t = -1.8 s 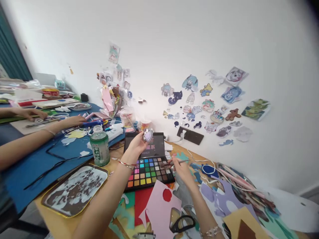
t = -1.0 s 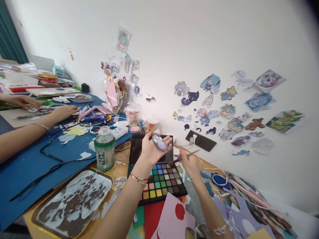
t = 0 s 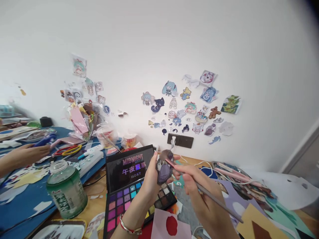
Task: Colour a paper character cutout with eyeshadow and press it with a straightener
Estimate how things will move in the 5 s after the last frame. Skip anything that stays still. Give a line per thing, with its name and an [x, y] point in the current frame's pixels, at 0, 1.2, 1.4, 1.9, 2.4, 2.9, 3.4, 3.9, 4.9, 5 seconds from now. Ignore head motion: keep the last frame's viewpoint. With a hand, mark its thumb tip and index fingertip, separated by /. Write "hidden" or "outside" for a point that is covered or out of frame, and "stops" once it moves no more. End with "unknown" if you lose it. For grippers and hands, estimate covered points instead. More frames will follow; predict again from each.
grey and purple paper character cutout: [164, 168] [163, 165] [162, 165] [160, 165] [157, 167] [115, 154] [106, 152] [128, 153] [147, 160] [147, 161]
long-handled makeup brush: [202, 189] [196, 191] [198, 194] [197, 188] [202, 192] [172, 170] [152, 168] [184, 158] [182, 196] [184, 187]
left hand: [160, 153]/[179, 157] [158, 150]/[177, 154] [158, 151]/[175, 155] [157, 152]/[174, 157] [155, 151]/[168, 155] [111, 140]/[131, 146] [101, 139]/[119, 142] [124, 140]/[141, 147] [144, 144]/[163, 154] [143, 145]/[162, 154]
right hand: [187, 174]/[175, 167] [182, 181]/[171, 188] [182, 180]/[171, 186] [183, 177]/[174, 185] [184, 180]/[175, 175] [169, 167]/[168, 172] [145, 168]/[148, 172] [178, 155]/[176, 154] [170, 187]/[160, 185] [171, 187]/[160, 185]

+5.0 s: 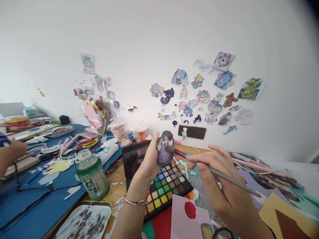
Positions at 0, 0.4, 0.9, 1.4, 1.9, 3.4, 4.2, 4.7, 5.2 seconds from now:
grey and purple paper character cutout: [165, 149] [168, 149] [168, 149] [156, 145] [152, 144] [140, 140] [185, 158] [199, 164] [197, 162]
long-handled makeup brush: [213, 170] [214, 186] [215, 179] [200, 176] [187, 180] [175, 150] [278, 180] [237, 219] [232, 227]
left hand: [161, 133]/[181, 142] [163, 134]/[184, 143] [163, 134]/[183, 144] [148, 131]/[171, 138] [144, 130]/[166, 137] [132, 129]/[152, 132] [178, 140]/[204, 149] [188, 146]/[217, 158] [189, 145]/[214, 155]
right hand: [198, 170]/[187, 168] [197, 178]/[185, 177] [197, 177]/[186, 175] [185, 174]/[172, 174] [182, 178]/[169, 177] [177, 142]/[175, 150] [254, 157]/[234, 161] [208, 179]/[214, 188] [204, 181]/[204, 188]

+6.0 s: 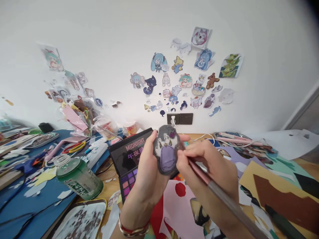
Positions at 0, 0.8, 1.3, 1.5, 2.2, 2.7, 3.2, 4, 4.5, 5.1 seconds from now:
grey and purple paper character cutout: [167, 150] [156, 143] [74, 142] [69, 143] [66, 142] [72, 141] [83, 138] [166, 147] [169, 149] [172, 149]
long-handled makeup brush: [217, 191] [219, 197] [181, 151] [176, 141] [168, 142] [173, 147] [173, 145] [230, 172] [238, 175] [211, 204]
left hand: [159, 132]/[184, 136] [143, 127]/[167, 128] [56, 135]/[82, 122] [52, 135]/[74, 123] [52, 135]/[74, 124] [59, 132]/[82, 124] [69, 130]/[91, 123] [160, 131]/[179, 132] [162, 132]/[181, 133] [167, 133]/[188, 141]
right hand: [178, 160]/[179, 169] [179, 160]/[182, 167] [167, 153]/[169, 155] [166, 147]/[169, 148] [163, 150]/[166, 151] [166, 155]/[169, 157] [165, 149]/[170, 155] [178, 157]/[184, 165] [188, 152]/[186, 149] [177, 178]/[166, 173]

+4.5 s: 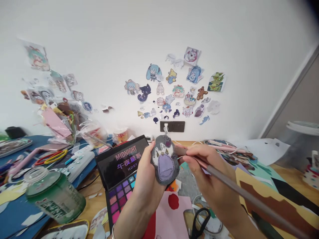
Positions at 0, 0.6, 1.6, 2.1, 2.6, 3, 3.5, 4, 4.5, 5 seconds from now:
grey and purple paper character cutout: [165, 160] [168, 159] [135, 149] [136, 149] [136, 149] [135, 149] [134, 148] [134, 149] [137, 149] [147, 150]
long-handled makeup brush: [232, 186] [208, 217] [181, 153] [173, 151] [165, 158] [164, 161] [166, 160] [161, 166] [166, 159] [181, 145]
left hand: [157, 142]/[177, 143] [162, 143]/[183, 151] [134, 137]/[146, 139] [135, 138]/[147, 138] [135, 138]/[147, 138] [133, 137]/[146, 138] [132, 137]/[146, 137] [132, 138]/[146, 138] [135, 138]/[148, 138] [143, 137]/[158, 139]
right hand: [184, 163]/[183, 160] [174, 191]/[162, 186] [172, 158]/[169, 159] [168, 160]/[167, 162] [161, 166]/[162, 168] [161, 171]/[162, 170] [161, 172]/[162, 171] [160, 175]/[161, 175] [160, 172]/[163, 170] [180, 142]/[176, 150]

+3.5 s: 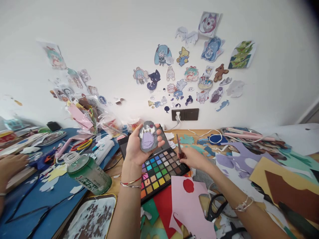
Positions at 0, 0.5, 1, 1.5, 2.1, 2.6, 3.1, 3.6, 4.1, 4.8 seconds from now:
grey and purple paper character cutout: [148, 136] [148, 137] [151, 137] [161, 138] [167, 142] [175, 149] [173, 144] [167, 141] [79, 144] [101, 141]
long-handled makeup brush: [179, 148] [175, 153] [180, 147] [197, 132] [220, 134] [231, 152] [255, 182] [205, 170] [181, 140] [177, 150]
left hand: [145, 125]/[159, 125] [145, 126]/[159, 126] [148, 126]/[161, 126] [156, 125]/[172, 126] [161, 128]/[180, 129] [166, 127]/[189, 136] [164, 125]/[180, 132] [159, 125]/[176, 127] [58, 134]/[83, 124] [88, 128]/[112, 122]
right hand: [175, 159]/[176, 158] [174, 162]/[176, 162] [174, 159]/[177, 157] [195, 129]/[191, 138] [202, 126]/[196, 126] [192, 149]/[184, 146] [187, 163]/[180, 160] [181, 164]/[176, 165] [176, 143]/[179, 148] [174, 149]/[177, 155]

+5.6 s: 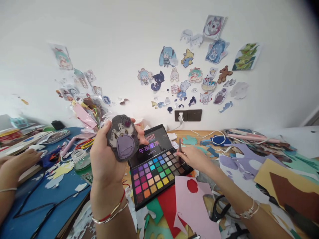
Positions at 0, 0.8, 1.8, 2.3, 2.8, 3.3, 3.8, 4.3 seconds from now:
grey and purple paper character cutout: [123, 137] [146, 135] [173, 144] [179, 147] [173, 144] [163, 143] [164, 144] [169, 143]
long-handled makeup brush: [179, 150] [198, 132] [257, 148] [271, 156] [273, 177] [255, 183] [241, 198] [220, 217]
left hand: [111, 122]/[135, 122] [139, 121]/[155, 123] [166, 125]/[183, 126] [175, 126]/[195, 133] [170, 125]/[187, 130] [153, 126]/[177, 129] [156, 126]/[178, 129] [162, 127]/[179, 127]
right hand: [179, 152]/[181, 156] [197, 127]/[190, 135] [217, 148]/[202, 145] [220, 147]/[208, 136] [219, 153]/[211, 151] [213, 159]/[205, 157] [208, 178]/[196, 170] [205, 214]/[183, 203]

